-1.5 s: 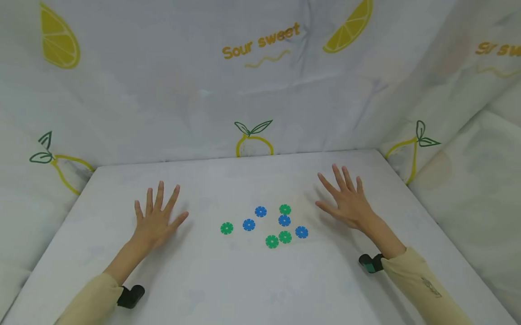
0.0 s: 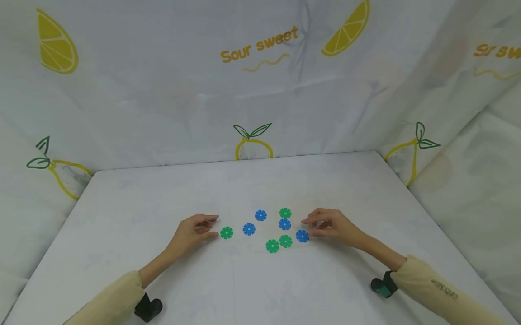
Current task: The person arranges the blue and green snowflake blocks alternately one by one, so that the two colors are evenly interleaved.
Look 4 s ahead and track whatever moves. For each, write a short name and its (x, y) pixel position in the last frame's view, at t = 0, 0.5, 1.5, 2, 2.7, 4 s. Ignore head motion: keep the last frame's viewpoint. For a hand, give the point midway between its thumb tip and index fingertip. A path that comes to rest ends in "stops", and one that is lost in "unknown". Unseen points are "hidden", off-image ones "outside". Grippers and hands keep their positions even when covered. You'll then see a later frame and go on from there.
green snowflake block: (226, 233) (226, 233) (227, 232) (224, 229) (214, 216) (199, 200)
left hand: (223, 227) (229, 231) (233, 234) (229, 231) (217, 218) (203, 201)
right hand: (313, 230) (311, 235) (308, 239) stops

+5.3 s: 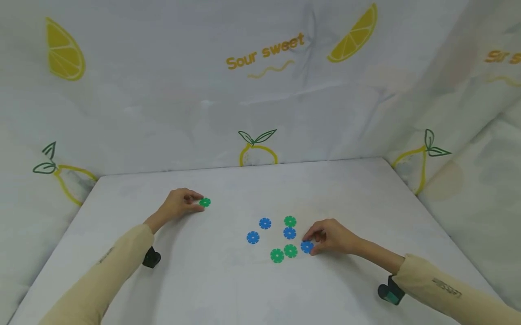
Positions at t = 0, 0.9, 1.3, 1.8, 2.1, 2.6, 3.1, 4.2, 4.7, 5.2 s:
blue snowflake block: (307, 246) (307, 246) (307, 247) (307, 246) (308, 241) (301, 222) (284, 215) (257, 200) (246, 195) (234, 196)
right hand: (314, 249) (314, 248) (313, 248) (313, 247) (315, 243) (308, 224) (292, 217) (264, 202) (253, 198) (240, 197)

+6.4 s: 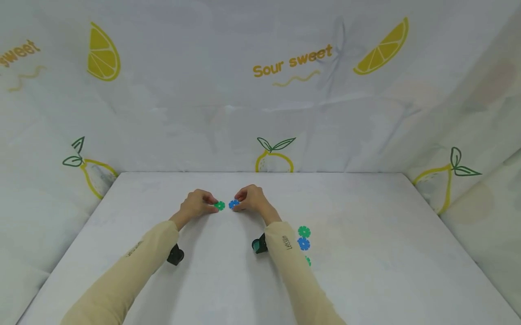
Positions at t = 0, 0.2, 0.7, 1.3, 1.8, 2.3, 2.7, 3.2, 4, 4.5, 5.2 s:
left hand: (222, 208) (222, 208) (222, 207) (223, 206) (226, 204) (233, 205) stops
right hand: (240, 205) (241, 205) (238, 205) (237, 206) (240, 202) (268, 192) (289, 199) (307, 211) (317, 234) (313, 233) (310, 232)

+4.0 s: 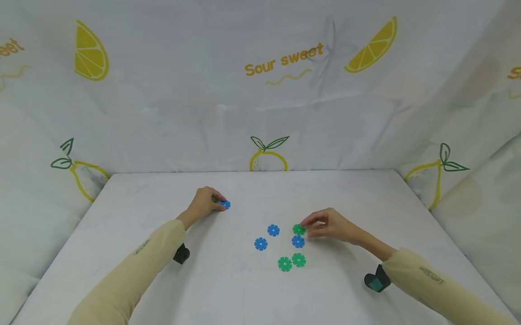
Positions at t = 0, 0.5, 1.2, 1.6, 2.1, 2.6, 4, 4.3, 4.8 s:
green snowflake block: (299, 229) (299, 229) (299, 229) (299, 229) (300, 217) (286, 208) (250, 201) (243, 202) (236, 202)
right hand: (312, 231) (308, 230) (304, 230) (306, 231) (306, 219) (293, 210) (256, 203) (250, 203) (242, 204)

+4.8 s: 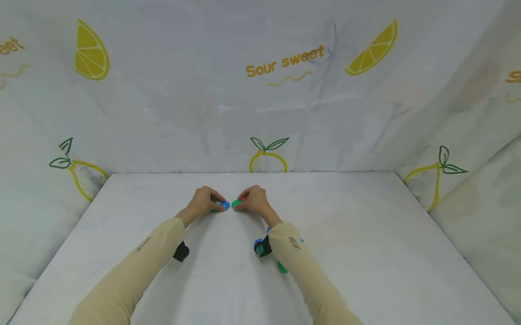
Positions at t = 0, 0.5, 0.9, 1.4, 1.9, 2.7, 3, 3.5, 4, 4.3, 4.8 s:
left hand: (230, 206) (229, 206) (229, 205) (230, 206) (231, 206) (231, 206) (231, 206) (233, 204) (238, 206) stops
right hand: (242, 205) (242, 205) (243, 205) (242, 205) (242, 206) (242, 206) (242, 205) (251, 203) (263, 215) (269, 223) (276, 236)

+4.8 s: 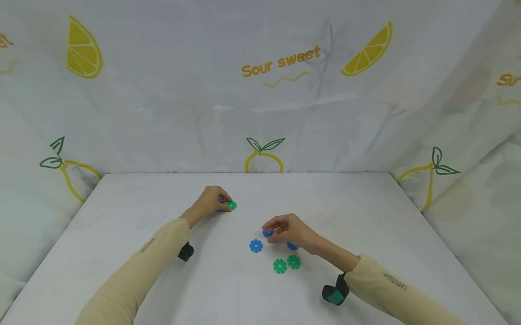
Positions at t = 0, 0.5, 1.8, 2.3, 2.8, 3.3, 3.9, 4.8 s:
blue snowflake block: (256, 246) (256, 246) (254, 245) (252, 242) (251, 232) (248, 211) (247, 202) (242, 205)
right hand: (272, 236) (262, 246) (258, 247) (257, 245) (257, 233) (255, 213) (252, 204) (247, 205)

